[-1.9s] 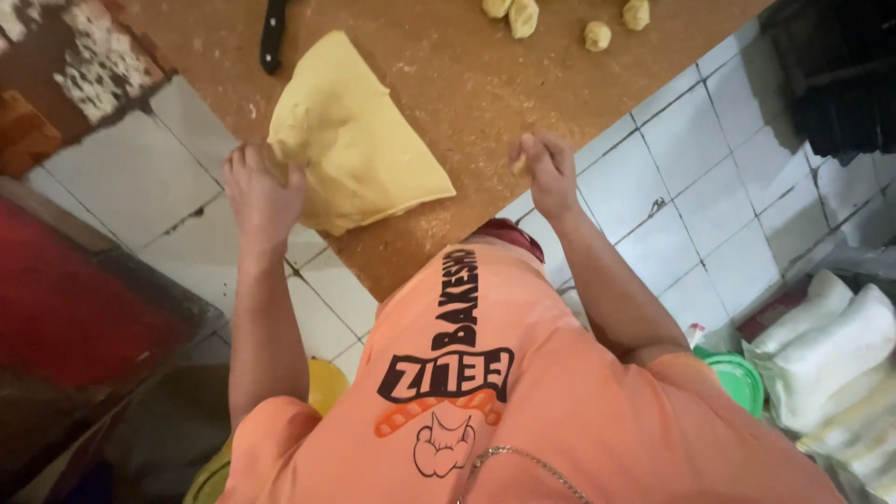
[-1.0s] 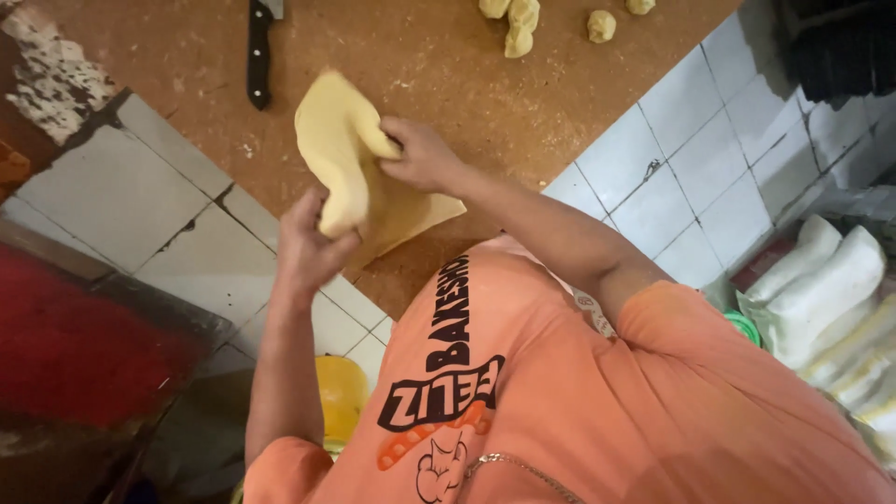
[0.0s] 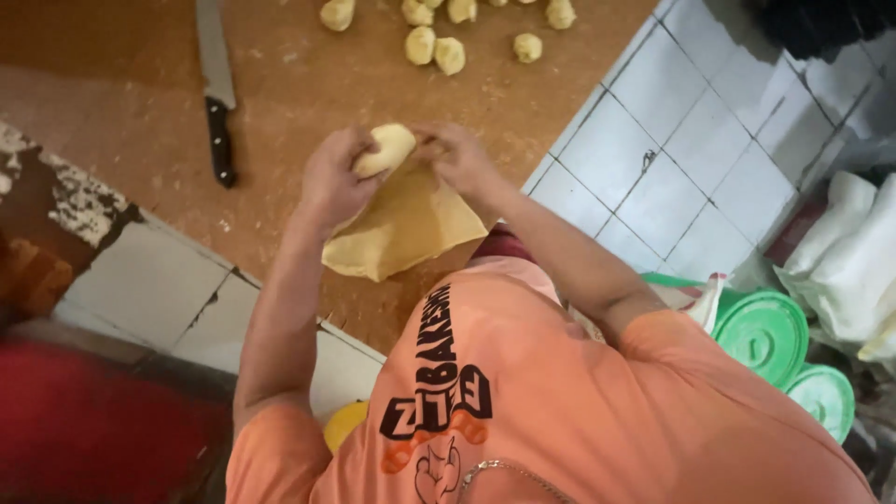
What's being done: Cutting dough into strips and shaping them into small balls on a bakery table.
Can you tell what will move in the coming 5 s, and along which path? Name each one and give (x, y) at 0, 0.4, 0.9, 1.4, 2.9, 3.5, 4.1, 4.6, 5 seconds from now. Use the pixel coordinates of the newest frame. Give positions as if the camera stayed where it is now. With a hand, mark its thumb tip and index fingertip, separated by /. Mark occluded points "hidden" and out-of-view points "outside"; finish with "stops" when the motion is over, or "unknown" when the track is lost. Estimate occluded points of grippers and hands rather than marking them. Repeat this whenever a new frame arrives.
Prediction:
flat yellow dough sheet: (399, 210) (394, 206) (420, 209) (404, 177) (385, 204) (401, 226) stops
black-handled knife: (217, 91) (217, 91) (217, 91) (230, 81) (349, 243) (428, 299) (367, 223) (399, 245) (495, 299)
short dough strip: hidden hidden hidden hidden hidden (361, 295) (370, 290) (362, 275) (362, 275)
narrow dough strip: hidden hidden hidden hidden hidden hidden hidden (374, 222) (372, 253)
left hand: (380, 165)/(364, 137) (396, 151)/(381, 115) (410, 155)/(402, 128) (280, 111)/(223, 90) (336, 235)/(318, 223) (344, 286)/(330, 293) (364, 226)/(321, 198) (362, 231)/(340, 219) (350, 249)/(314, 220)
right hand: (422, 150)/(414, 130) (391, 137)/(392, 129) (418, 168)/(422, 159) (546, 98)/(547, 136) (388, 255)/(352, 220) (476, 313)/(434, 280) (395, 229)/(364, 193) (444, 265)/(403, 230) (514, 314)/(497, 277)

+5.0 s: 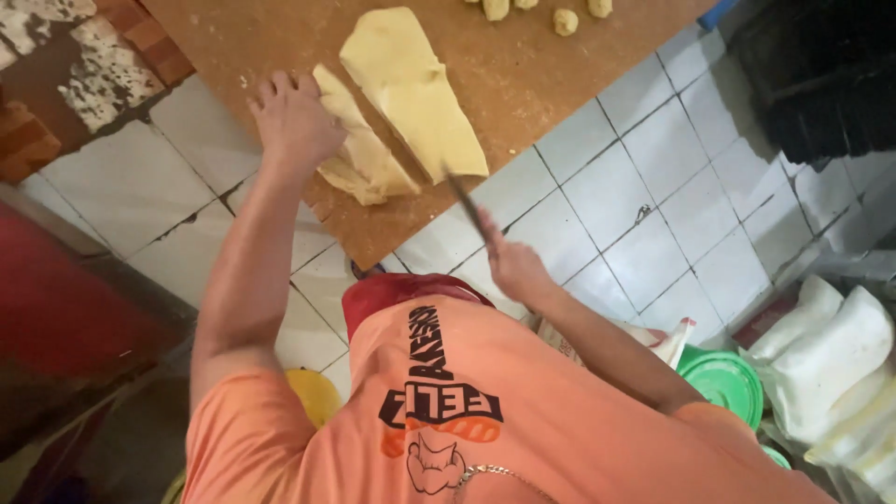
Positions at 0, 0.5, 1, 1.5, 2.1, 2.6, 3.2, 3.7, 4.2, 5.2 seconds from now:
flat yellow dough sheet: (413, 95) (422, 116) (421, 93) (421, 93) (421, 93) (427, 116) hidden hidden hidden hidden
black-handled knife: (473, 213) outside (464, 178) (547, 52) outside hidden hidden hidden outside outside
narrow dough strip: (367, 143) (373, 108) stops
long dough strip: hidden hidden hidden hidden hidden hidden (497, 99) (557, 64) (467, 80) (514, 73)
left hand: (348, 119)/(321, 83) (372, 71)/(355, 51) (363, 64)/(337, 42) (370, 74)/(345, 54) (369, 85)/(346, 69) (367, 88)/(346, 75) (502, 162)/(461, 110) (521, 107)/(502, 83) (313, 178)/(331, 152) (630, 49)/(630, 68)
right hand: (488, 244)/(480, 202) (383, 53)/outside (498, 229)/(473, 175) (537, 107)/(552, 69) outside (392, 76)/(379, 30) (518, 118)/(520, 76) (602, 63)/(623, 37) outside (642, 48)/(641, 43)

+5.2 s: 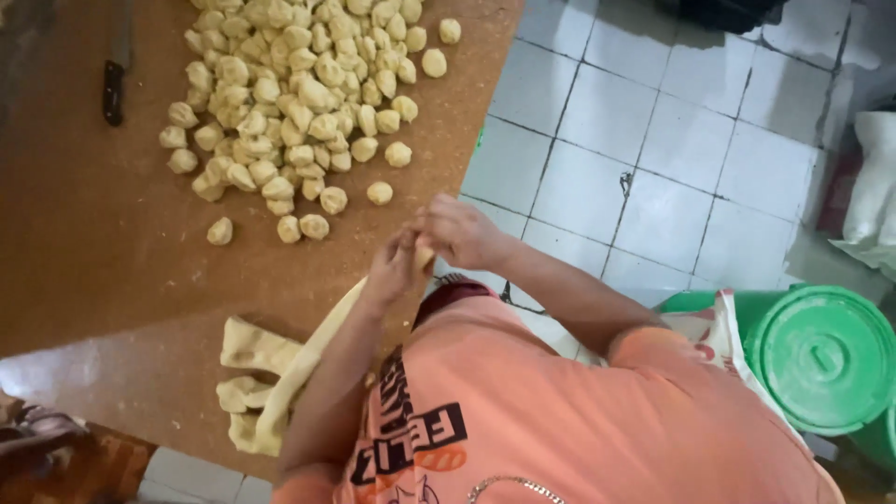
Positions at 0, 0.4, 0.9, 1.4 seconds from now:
long dough strip: (322, 340) (311, 352) (320, 369) (310, 370)
left hand: (416, 227)/(435, 226) (408, 247)/(423, 250) (418, 294)/(414, 270) (413, 297)/(413, 313)
right hand: (412, 241)/(414, 228) (389, 234)/(415, 244) (405, 267)/(411, 257) (383, 241)/(395, 250)

